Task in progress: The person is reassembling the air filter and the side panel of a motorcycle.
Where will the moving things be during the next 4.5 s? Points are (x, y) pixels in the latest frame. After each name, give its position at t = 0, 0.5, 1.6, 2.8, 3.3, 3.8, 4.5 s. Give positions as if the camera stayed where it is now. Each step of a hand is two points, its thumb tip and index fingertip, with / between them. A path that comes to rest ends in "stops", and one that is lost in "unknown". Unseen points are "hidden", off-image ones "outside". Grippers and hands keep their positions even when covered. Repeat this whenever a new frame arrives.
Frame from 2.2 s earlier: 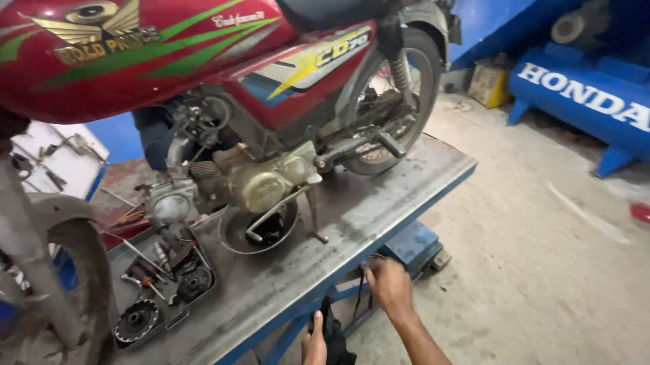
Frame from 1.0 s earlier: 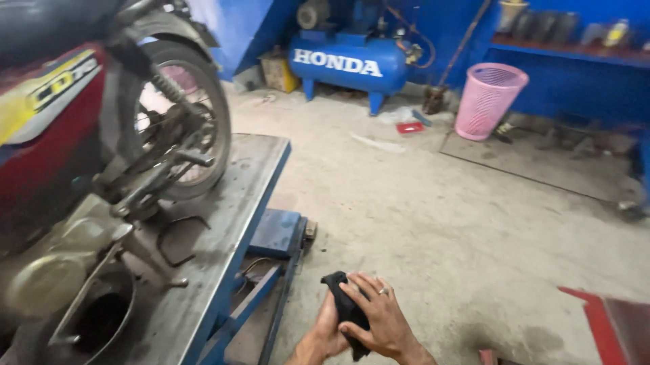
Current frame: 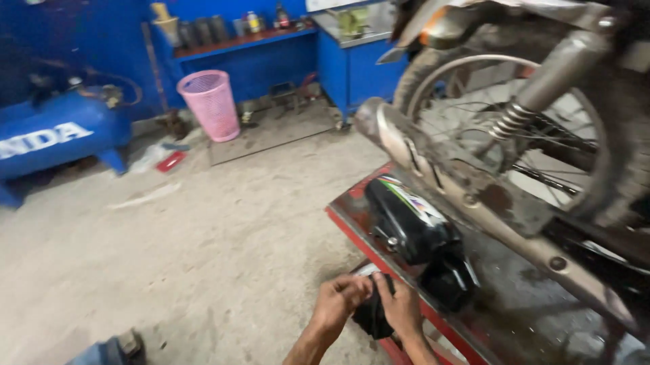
black cleaning rag: (374, 309) (387, 288) (445, 303) (346, 209) (297, 198) (309, 170) (360, 205)
black side panel with colourful decal: (408, 218) (408, 218) (408, 218) (377, 205) (337, 195) (345, 183) (313, 182)
left hand: (365, 292)/(364, 296) (388, 241)/(401, 255) (392, 232)/(397, 237) (353, 239)/(350, 240) (319, 235)/(297, 235) (322, 225)/(307, 230) (290, 194)/(283, 205)
right hand: (377, 276)/(375, 287) (384, 280)/(392, 292) (444, 301)/(463, 298) (333, 217)/(340, 195) (293, 208)/(281, 200) (305, 187)/(299, 174) (365, 200)/(371, 195)

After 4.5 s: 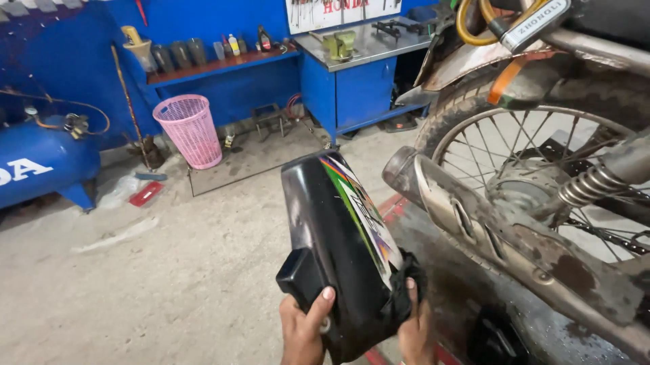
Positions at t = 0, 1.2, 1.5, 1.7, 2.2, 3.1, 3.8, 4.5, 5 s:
black cleaning rag: (403, 287) (415, 300) (426, 311) (393, 332) (390, 337) (404, 350) (356, 270) (378, 274) (396, 271)
black side panel with colourful decal: (340, 253) (366, 269) (404, 251) (372, 269) (373, 285) (354, 280) (373, 287) (396, 300) (409, 317)
left hand: (327, 290)/(314, 298) (339, 316)/(332, 289) (339, 279)/(327, 248) (349, 245)/(305, 226) (381, 295)/(365, 231) (291, 247)/(311, 240) (328, 254)/(315, 241) (367, 264)/(355, 237) (379, 293)/(367, 237)
right hand: (413, 284)/(412, 271) (431, 273)/(423, 269) (446, 282)/(439, 289) (395, 320)/(416, 317) (401, 316)/(401, 328) (399, 340)/(423, 324) (355, 296)/(349, 267) (373, 288)/(371, 281) (409, 258)/(398, 251)

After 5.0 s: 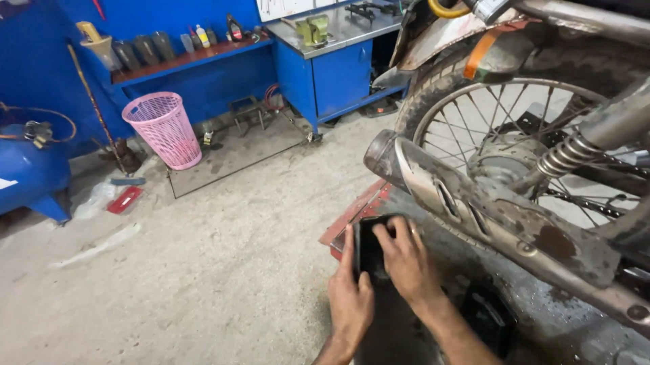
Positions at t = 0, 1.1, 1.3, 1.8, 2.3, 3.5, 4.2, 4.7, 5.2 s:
black cleaning rag: (378, 255) (407, 307) (392, 312) (410, 262) (408, 267) outside (433, 364) (406, 317) (340, 348)
black side panel with colourful decal: (394, 299) (358, 266) (364, 268) (357, 274) (353, 279) (375, 243) (389, 249) (393, 258) (393, 258)
left hand: (362, 280)/(346, 224) (318, 254)/(290, 209) (325, 260)/(297, 217) (329, 269)/(299, 229) (331, 274)/(301, 242) (366, 246)/(378, 234) (395, 277)/(411, 263) (392, 295)/(411, 301) (317, 327)/(336, 319)
right hand: (390, 241)/(379, 235) (411, 323)/(398, 312) (395, 327)/(386, 309) (401, 272)/(400, 253) (399, 290)/(405, 288) outside/(437, 359) outside/(449, 357) (407, 343)/(411, 324) (363, 333)/(348, 323)

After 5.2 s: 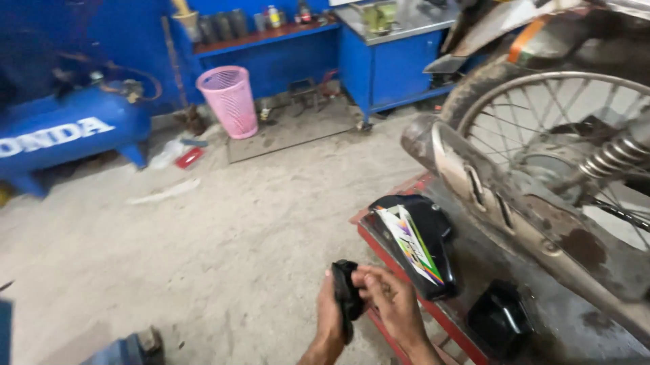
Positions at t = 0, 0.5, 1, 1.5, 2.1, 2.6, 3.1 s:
black cleaning rag: (346, 294) (283, 334) outside outside (368, 350) outside (402, 350)
left hand: (330, 272)/(348, 271) (260, 328)/(278, 313) outside outside (368, 364)/outside (386, 326)/(393, 309) (403, 309)/(413, 321)
right hand: (366, 278)/(356, 270) (302, 360)/(291, 334) outside (305, 346)/outside (383, 317)/(376, 337) (359, 358)/(368, 358) outside/(404, 326)

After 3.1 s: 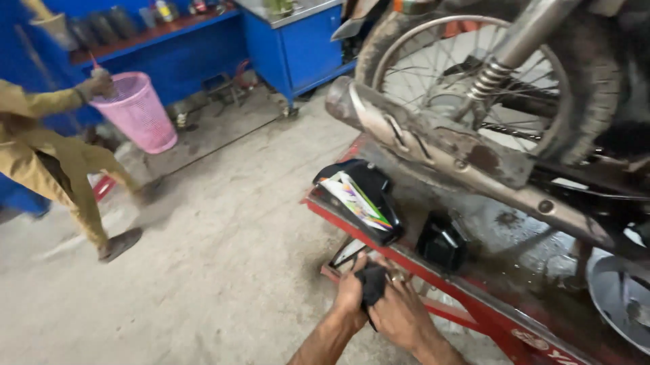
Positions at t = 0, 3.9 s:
black cleaning rag: (372, 287) (611, 226)
left hand: (364, 253)/(374, 260) (600, 281)/(614, 275)
right hand: (369, 304)/(368, 267) (585, 358)/(596, 345)

